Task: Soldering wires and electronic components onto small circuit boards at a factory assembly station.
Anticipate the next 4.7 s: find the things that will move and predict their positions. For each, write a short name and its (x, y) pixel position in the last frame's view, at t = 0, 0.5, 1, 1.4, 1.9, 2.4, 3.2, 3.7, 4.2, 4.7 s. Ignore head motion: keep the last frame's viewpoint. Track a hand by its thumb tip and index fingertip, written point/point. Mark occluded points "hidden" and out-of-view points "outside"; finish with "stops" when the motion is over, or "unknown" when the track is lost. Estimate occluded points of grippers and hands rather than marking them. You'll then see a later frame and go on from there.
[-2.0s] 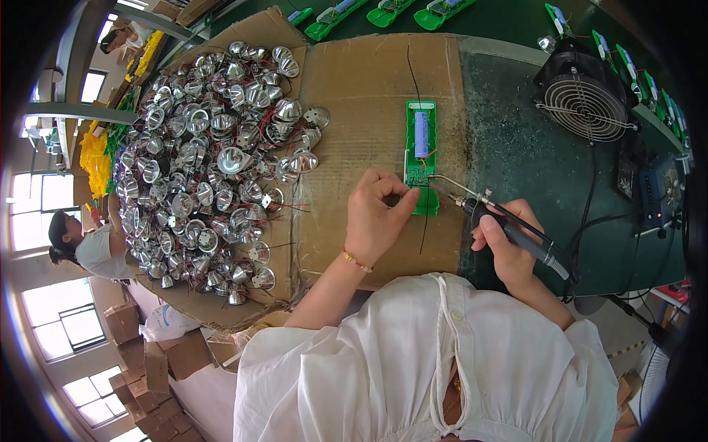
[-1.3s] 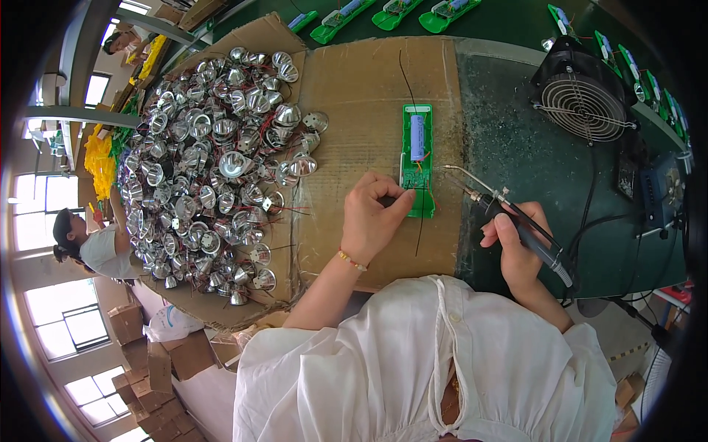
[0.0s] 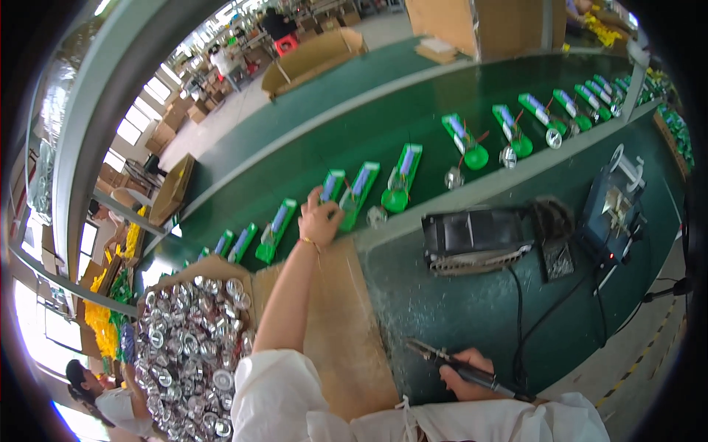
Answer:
soldering iron: (470, 372) (472, 358) (477, 349) (477, 353) (477, 351) (478, 355) (444, 391) (438, 386) (446, 385) (438, 388)
green housing with battery: (358, 194) (326, 305) (361, 348) stops
green housing with battery: (331, 189) (296, 309) (295, 336) stops
silver reflector with wires: hidden hidden hidden (284, 401) (305, 418) (316, 425) hidden hidden hidden hidden
silver reflector with wires: hidden hidden hidden (275, 372) (287, 389) stops
left hand: (345, 215)/(338, 209) (316, 327)/(311, 324) (290, 366)/(259, 352) (314, 383)/(302, 383) (323, 392)/(309, 390) (330, 394)/(330, 385) (358, 374)/(355, 376) stops
right hand: (441, 368)/(449, 362) (446, 355)/(452, 351) (459, 343)/(462, 342) (457, 350)/(462, 344) (455, 347)/(460, 342) (457, 349)/(462, 345) (413, 387)/(420, 380) (405, 383)/(411, 378) (421, 380)/(428, 374) (410, 385)/(418, 379)

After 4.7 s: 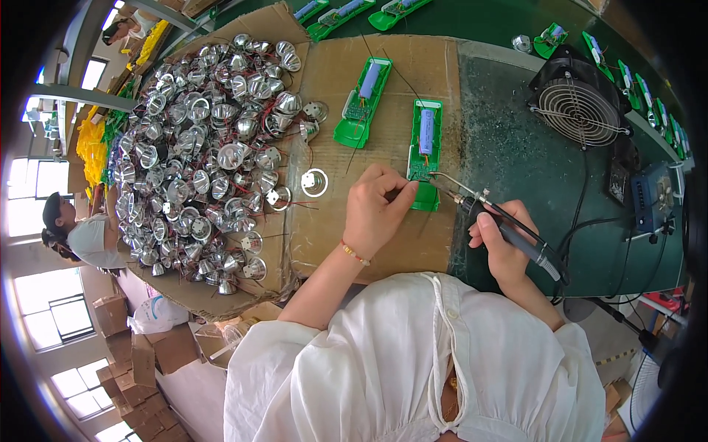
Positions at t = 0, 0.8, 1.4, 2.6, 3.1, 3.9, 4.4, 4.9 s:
soldering iron: (509, 231) (526, 231) (524, 223) (538, 223) (507, 242) stops
green housing with battery: (425, 155) (425, 153) (499, 27) stops
silver reflector with wires: (314, 182) (314, 182) hidden (367, 208) (392, 232) (393, 233) (395, 225) (401, 225)
left hand: (413, 184)/(407, 185) (411, 183)/(404, 186) (429, 23)/(413, 14) (372, 187)/(370, 179) (403, 191)/(399, 194) (403, 187)/(397, 196) (402, 187)/(398, 191) (411, 195)/(406, 195)
right hand: (482, 213)/(487, 212) (510, 210)/(512, 208) (505, 200)/(508, 203) (521, 200)/(521, 200) (480, 227)/(487, 222) (483, 215)/(488, 214) unknown

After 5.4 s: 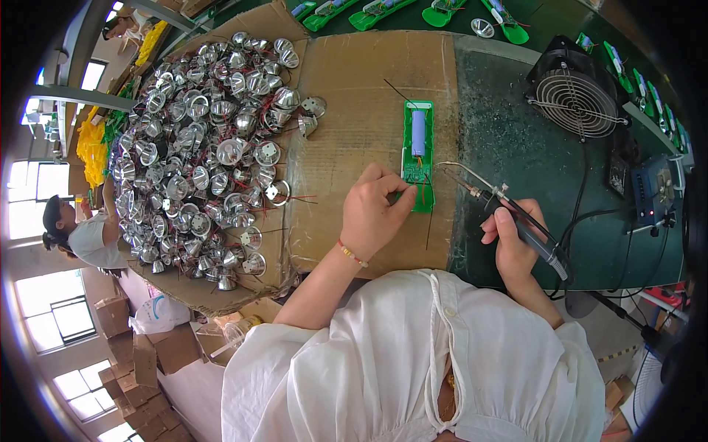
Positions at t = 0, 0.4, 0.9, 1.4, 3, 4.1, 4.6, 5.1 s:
soldering iron: (522, 230) (530, 216) (521, 217) (526, 216) (527, 168) (530, 177) stops
green housing with battery: (417, 156) (420, 144) outside outside stops
green housing with battery: (442, 11) (442, 11) (442, 11) outside (374, 113) hidden (391, 110) (396, 112)
silver reflector with wires: (400, 219) (402, 221) hidden hidden (468, 23) stops
left hand: (410, 188)/(404, 189) (400, 179)/(396, 186) outside (438, 18)/(434, 18) (413, 144)/(400, 145) unknown
right hand: (499, 207)/(503, 204) (510, 195)/(513, 196) (497, 198)/(503, 201) (508, 199)/(513, 201) (535, 176)/(536, 174) stops

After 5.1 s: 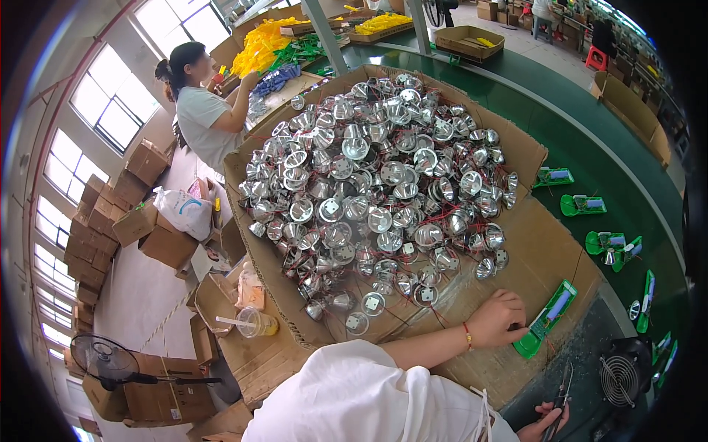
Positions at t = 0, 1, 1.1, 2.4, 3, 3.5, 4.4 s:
soldering iron: (561, 403) (559, 402) (559, 403) (548, 418) (528, 421) (526, 416) (531, 412)
green housing with battery: (545, 318) (545, 319) (546, 320) (530, 338) stops
left hand: (523, 329)/(515, 325) (522, 335)/(516, 328) (521, 335)/(516, 328) (481, 322)/(483, 315) (497, 352)/(492, 349) (498, 353)/(493, 351) (501, 348)/(493, 347)
right hand: (562, 406)/(561, 402) (559, 409)/(561, 403) (558, 410)/(561, 403) (552, 409)/(556, 397) (519, 408)/(527, 405) (521, 401)/(526, 398) (525, 395)/(527, 393)

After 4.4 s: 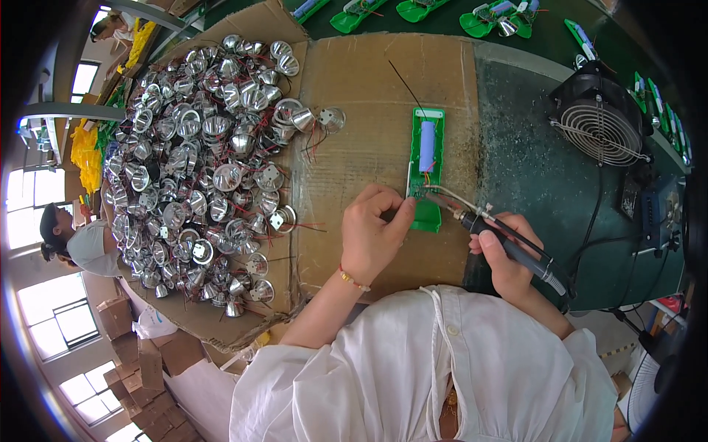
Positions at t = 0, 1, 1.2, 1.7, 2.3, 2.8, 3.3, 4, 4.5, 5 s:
soldering iron: (509, 245) (549, 239) (548, 234) (546, 240) (545, 240) (554, 221) (545, 263) (513, 260) (515, 255) (517, 251)
green housing with battery: (426, 169) (426, 169) (435, 142) outside (522, 14) stops
green housing with battery: (485, 18) (485, 18) (485, 18) (485, 18) (465, 58) (432, 168) stops
silver reflector with wires: hidden (404, 243) (422, 219) (463, 112) (487, 20) stops
silver reflector with wires: (302, 119) (302, 119) (302, 119) (302, 119) (302, 119) (298, 119) (386, 235) (414, 253) stops
left hand: (407, 201)/(399, 206) (394, 202)/(391, 204) (408, 180)/(398, 187) outside (438, 73)/(428, 78) (299, 155)/(299, 140) (374, 199)/(373, 189) (417, 207)/(409, 208) (416, 206)/(409, 208) (420, 198)/(410, 205)
right hand: (482, 232)/(485, 226) (532, 222)/(533, 218) (533, 215)/(535, 213) (520, 224)/(529, 217) (522, 218)/(527, 215) (542, 204)/(542, 198) (529, 249)/(534, 240) (487, 244)/(494, 237) unknown

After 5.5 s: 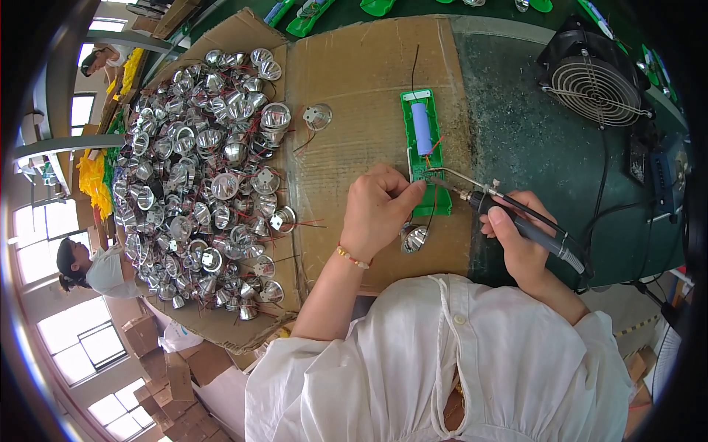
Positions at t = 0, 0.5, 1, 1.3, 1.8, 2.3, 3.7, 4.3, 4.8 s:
soldering iron: (522, 225) (546, 220) (550, 214) (548, 224) (548, 224) (547, 222) (561, 187) (565, 189) (554, 195)
green housing with battery: (425, 152) (425, 154) (339, 18) outside outside stops
green housing with battery: outside outside outside outside outside (413, 28) (433, 154) stops
green housing with battery: (377, 6) (377, 6) (377, 6) (377, 6) outside (372, 34) (348, 110) stops
silver reflector with wires: (414, 238) (415, 234) (337, 82) (341, 7) outside outside hidden hidden hidden
silver reflector with wires: (317, 116) (317, 116) (317, 116) (317, 116) (317, 116) (317, 116) (317, 116) (317, 116) (388, 189)
left hand: (418, 185)/(407, 198) (412, 190)/(402, 196) (329, 45)/(322, 51) outside outside (388, 54)/(382, 54) (361, 215)/(368, 192) (409, 215)/(383, 200) (376, 210)/(373, 201)
right hand: (492, 209)/(495, 203) (524, 203)/(527, 195) (523, 194)/(528, 192) (516, 204)/(524, 199) (515, 206)/(526, 199) (520, 201)/(525, 197) (545, 172)/(541, 168) (546, 172)/(542, 167) (537, 179)/(536, 172)

